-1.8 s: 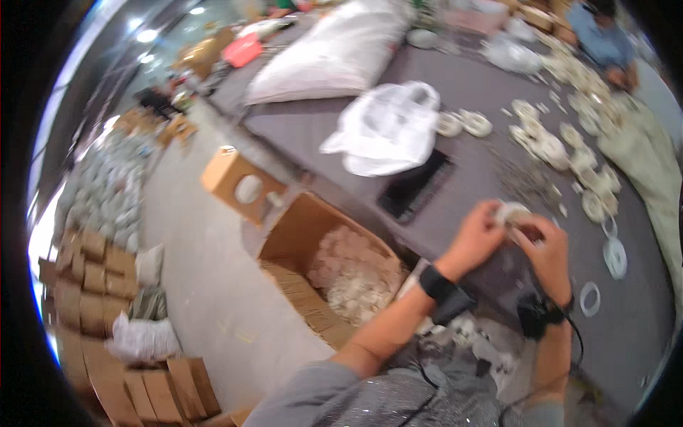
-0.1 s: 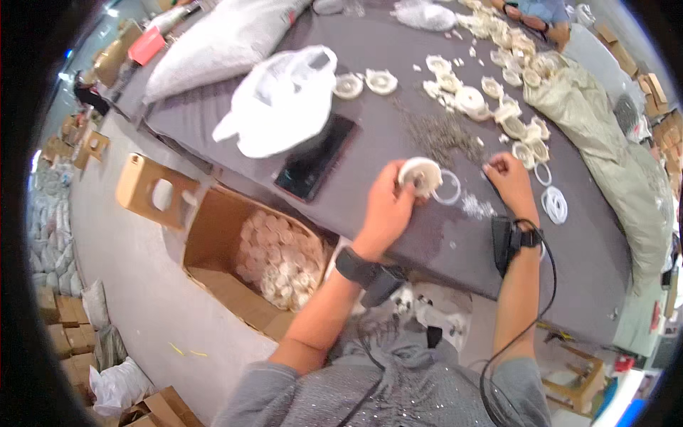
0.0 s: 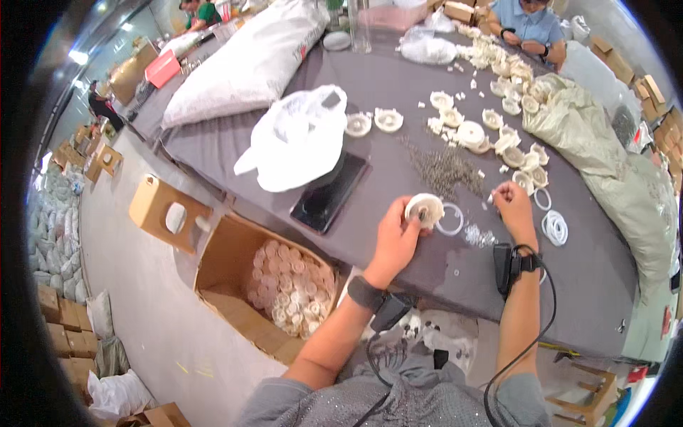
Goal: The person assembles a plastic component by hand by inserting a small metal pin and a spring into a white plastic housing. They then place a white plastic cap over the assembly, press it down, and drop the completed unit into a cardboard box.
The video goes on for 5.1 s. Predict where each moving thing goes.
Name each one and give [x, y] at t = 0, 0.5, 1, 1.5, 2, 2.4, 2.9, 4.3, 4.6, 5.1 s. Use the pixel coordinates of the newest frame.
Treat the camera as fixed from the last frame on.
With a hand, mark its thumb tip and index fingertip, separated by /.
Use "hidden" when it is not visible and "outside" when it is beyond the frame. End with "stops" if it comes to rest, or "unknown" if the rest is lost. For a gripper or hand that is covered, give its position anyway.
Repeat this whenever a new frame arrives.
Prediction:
round white plastic housing: [425, 210] [430, 205] [434, 204] [440, 201] [442, 199] [439, 198] [439, 203] [452, 211] [455, 212] [456, 206]
left hand: [417, 217]/[419, 203] [425, 210]/[425, 197] [427, 208]/[430, 196] [433, 203]/[433, 194] [437, 203]/[436, 192] [432, 203]/[431, 191] [432, 209]/[430, 197] [445, 219]/[441, 206] [449, 218]/[446, 205] [454, 215]/[448, 204]
right hand: [493, 195]/[497, 195] [485, 200]/[490, 195] [485, 197]/[488, 197] [495, 186]/[498, 186] [500, 185]/[499, 180] [492, 203]/[483, 197] [458, 221]/[449, 218] [465, 222]/[465, 216] [470, 219]/[469, 214] [467, 212]/[464, 206]

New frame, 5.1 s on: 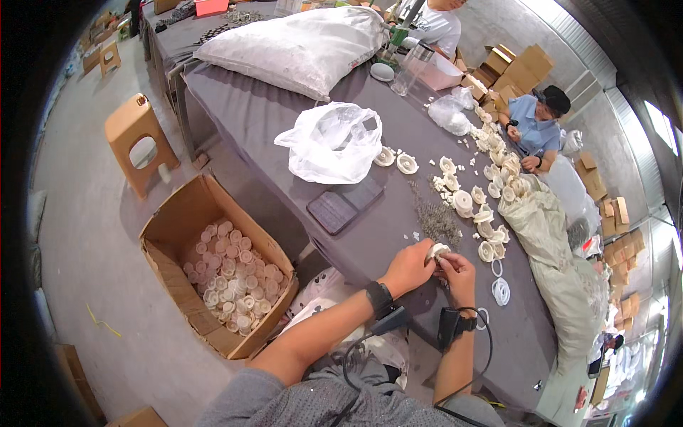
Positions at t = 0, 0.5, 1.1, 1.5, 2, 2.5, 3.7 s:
round white plastic housing: [438, 253] [434, 250] [434, 249] [432, 251] [430, 250] [415, 267] [413, 262]
left hand: [434, 260]/[431, 250] [434, 258]/[426, 249] [430, 261]/[428, 249] [429, 260]/[425, 249] [426, 257]/[424, 248] [415, 281]/[418, 255] [410, 264]/[403, 233]
right hand: [443, 261]/[441, 256] [439, 257]/[436, 252] [439, 258]/[436, 253] [436, 260]/[435, 255] [439, 261]/[435, 253] [420, 269]/[419, 266] [436, 257]/[436, 252]

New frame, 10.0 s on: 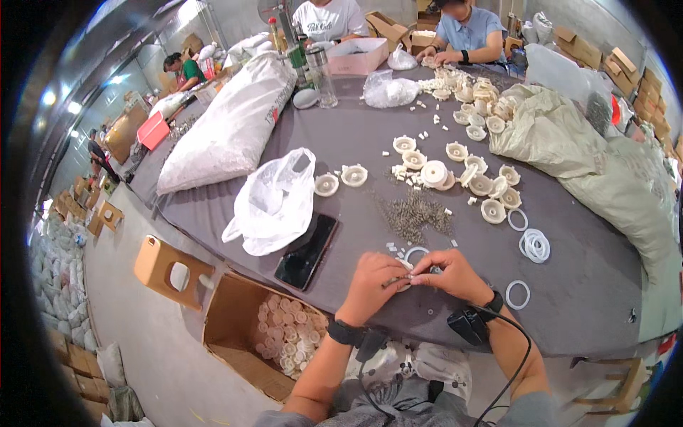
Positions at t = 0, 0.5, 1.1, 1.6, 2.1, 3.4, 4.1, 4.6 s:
round white plastic housing: [399, 278] [399, 278] [397, 275] [401, 260] [411, 259] stops
left hand: [407, 283]/[406, 274] [419, 277]/[413, 266] [402, 291]/[391, 259] [403, 281]/[391, 248] [412, 276]/[404, 241] [408, 270]/[411, 247] stops
right hand: [418, 282]/[416, 275] [428, 275]/[421, 269] [435, 255]/[431, 250] [434, 260]/[430, 253] [422, 269]/[419, 262] [420, 264]/[418, 260] stops

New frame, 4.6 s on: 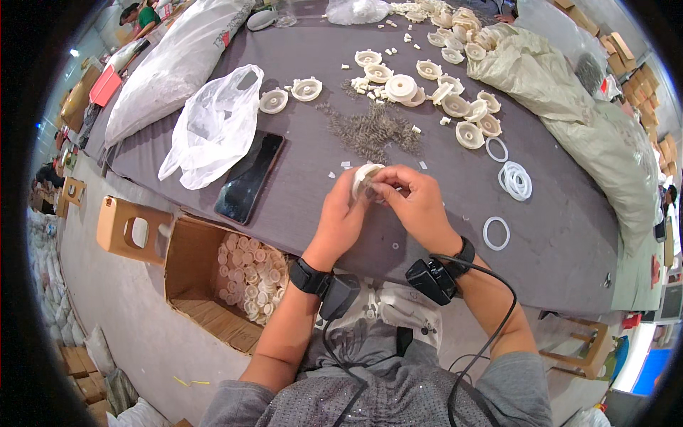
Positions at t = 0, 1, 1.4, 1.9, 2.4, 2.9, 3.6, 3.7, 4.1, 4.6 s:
round white plastic housing: [367, 180] [369, 183] [370, 182] [375, 182] [372, 182] [392, 173] [320, 177] [319, 175] [314, 178] [323, 179]
left hand: [369, 192]/[371, 171] [384, 196]/[372, 163] [382, 193]/[373, 167] [371, 194]/[374, 168] [367, 194]/[372, 173] [388, 182]/[391, 169] [322, 176]/[324, 160] [319, 176]/[318, 156] [313, 180]/[314, 158] [320, 178]/[322, 155]
right hand: [381, 189]/[378, 181] [381, 190]/[378, 182] [381, 189]/[379, 184] [381, 189]/[388, 180] [380, 191]/[385, 169] [401, 179]/[410, 166] [433, 155]/[434, 154] [429, 164]/[431, 162] [423, 190]/[425, 187] [423, 199]/[427, 192]

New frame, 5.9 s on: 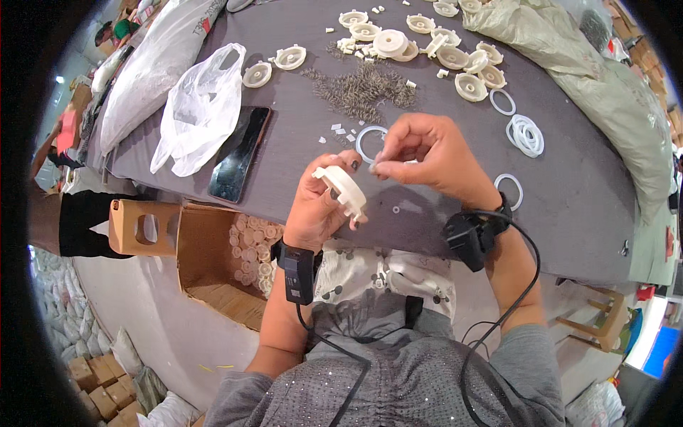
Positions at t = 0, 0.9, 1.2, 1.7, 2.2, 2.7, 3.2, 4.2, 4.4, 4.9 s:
round white plastic housing: [341, 191] [324, 215] [330, 213] [335, 212] [337, 214] [339, 217] [332, 220] [335, 185] [322, 168] [341, 166]
left hand: [333, 196]/[340, 155] [309, 175]/[332, 187] [322, 186]/[329, 192] [335, 191]/[325, 190] [336, 203]/[326, 188] [345, 213]/[327, 183] [336, 211]/[321, 189] [317, 175]/[319, 145] [306, 172]/[315, 137] [332, 164]/[345, 142]
right hand: [385, 172]/[391, 159] [360, 202]/[381, 185] [361, 203]/[385, 184] [366, 199]/[389, 183] [365, 201]/[393, 191] [369, 204]/[406, 189] [370, 214]/[410, 199] [408, 126]/[427, 133] [442, 89]/[455, 102] [446, 98]/[454, 107]

